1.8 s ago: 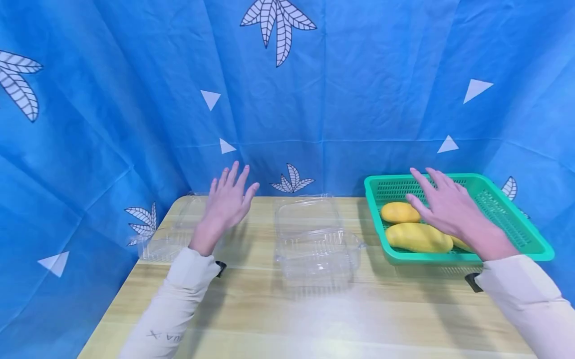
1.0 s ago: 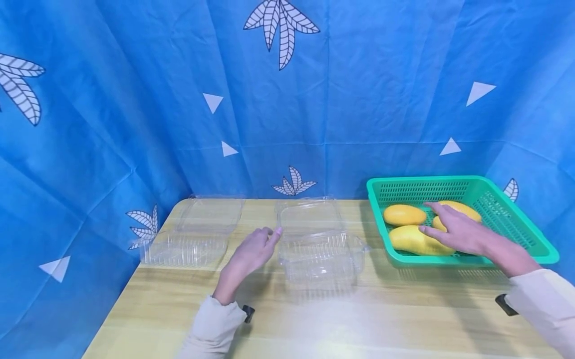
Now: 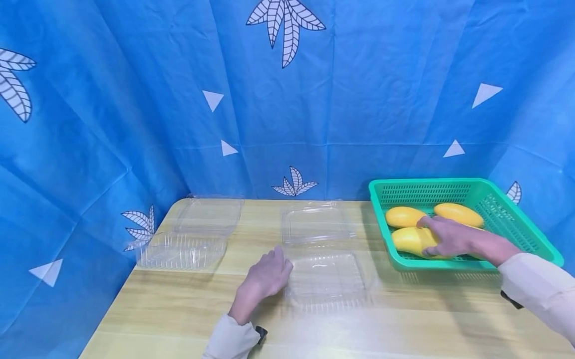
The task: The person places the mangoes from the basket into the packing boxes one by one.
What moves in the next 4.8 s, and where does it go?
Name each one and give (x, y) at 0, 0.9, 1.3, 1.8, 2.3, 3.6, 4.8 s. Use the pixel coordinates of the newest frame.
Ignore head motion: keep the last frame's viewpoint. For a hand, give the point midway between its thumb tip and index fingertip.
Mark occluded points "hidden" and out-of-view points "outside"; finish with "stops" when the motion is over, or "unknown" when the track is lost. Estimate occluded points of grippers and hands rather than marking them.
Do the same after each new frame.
large yellow mango: (420, 242) (422, 242) (423, 237) (427, 226) (427, 219) (418, 207) (384, 218)
left hand: (280, 265) (276, 251) stops
right hand: (417, 242) (413, 241) (414, 233) (417, 220) (420, 211) (421, 195) (383, 208)

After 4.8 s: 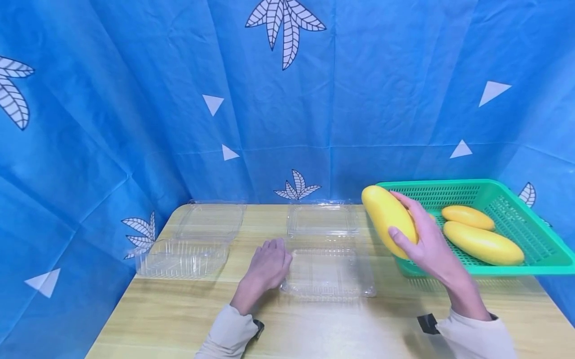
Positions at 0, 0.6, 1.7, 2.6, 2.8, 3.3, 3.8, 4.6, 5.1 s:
large yellow mango: (389, 221) (364, 234) (331, 257) (324, 273) stops
right hand: (388, 211) (363, 226) (331, 255) (325, 272) (322, 273) (323, 274) (322, 270) (339, 249) (364, 221)

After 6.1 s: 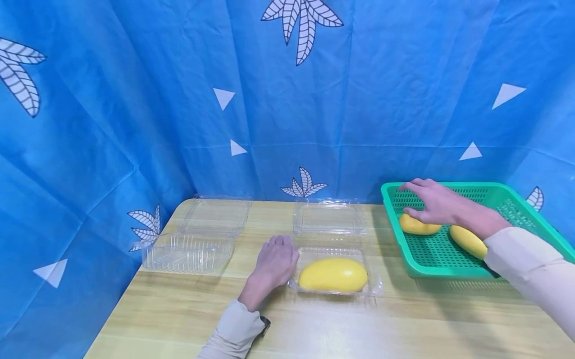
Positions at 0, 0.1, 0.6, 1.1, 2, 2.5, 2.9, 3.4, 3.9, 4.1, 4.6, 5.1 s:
small orange-yellow mango: (420, 223) (420, 223) (420, 223) (417, 223) (418, 221) (425, 217) (431, 214) (437, 212) (428, 204) (428, 203) (416, 213) (419, 210)
right hand: (398, 202) (399, 202) (400, 213) (407, 227) (406, 224) (409, 217) (411, 216) (417, 212) (409, 201) (408, 198) (398, 199) (401, 195)

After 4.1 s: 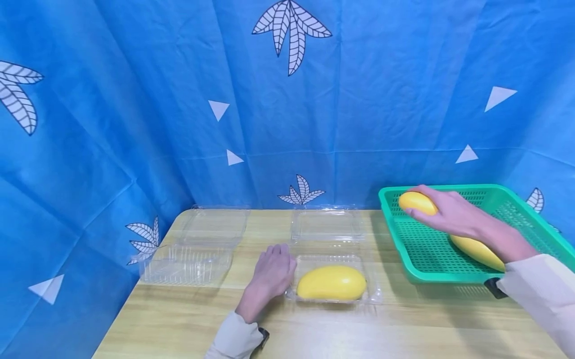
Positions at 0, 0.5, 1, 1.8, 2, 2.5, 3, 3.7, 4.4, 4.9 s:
small orange-yellow mango: (422, 207) (410, 218) (412, 215) (389, 212) (385, 212) (365, 217) (344, 228) (329, 242) (321, 250) (315, 253)
right hand: (404, 203) (393, 204) (395, 201) (380, 200) (376, 198) (360, 204) (337, 224) (322, 238) (315, 249) (309, 252)

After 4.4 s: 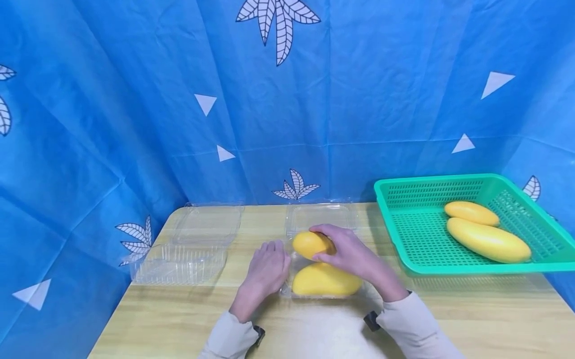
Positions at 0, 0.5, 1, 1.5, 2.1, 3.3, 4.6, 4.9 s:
small orange-yellow mango: (314, 246) (306, 249) (303, 252) (302, 254) (295, 258) (299, 246) stops
right hand: (308, 246) (303, 249) (300, 253) (297, 254) (298, 245) (354, 221) (346, 225) (347, 221)

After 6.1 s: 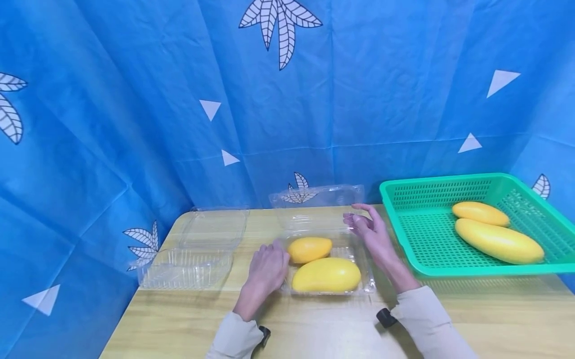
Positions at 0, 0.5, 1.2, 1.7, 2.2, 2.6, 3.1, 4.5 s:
left hand: (279, 256) (277, 248) (279, 237) (273, 247) (273, 254) (274, 259) (276, 267) (274, 272)
right hand: (352, 212) (349, 211) (347, 221) (348, 227) (349, 231) (351, 240) (351, 248) (289, 290)

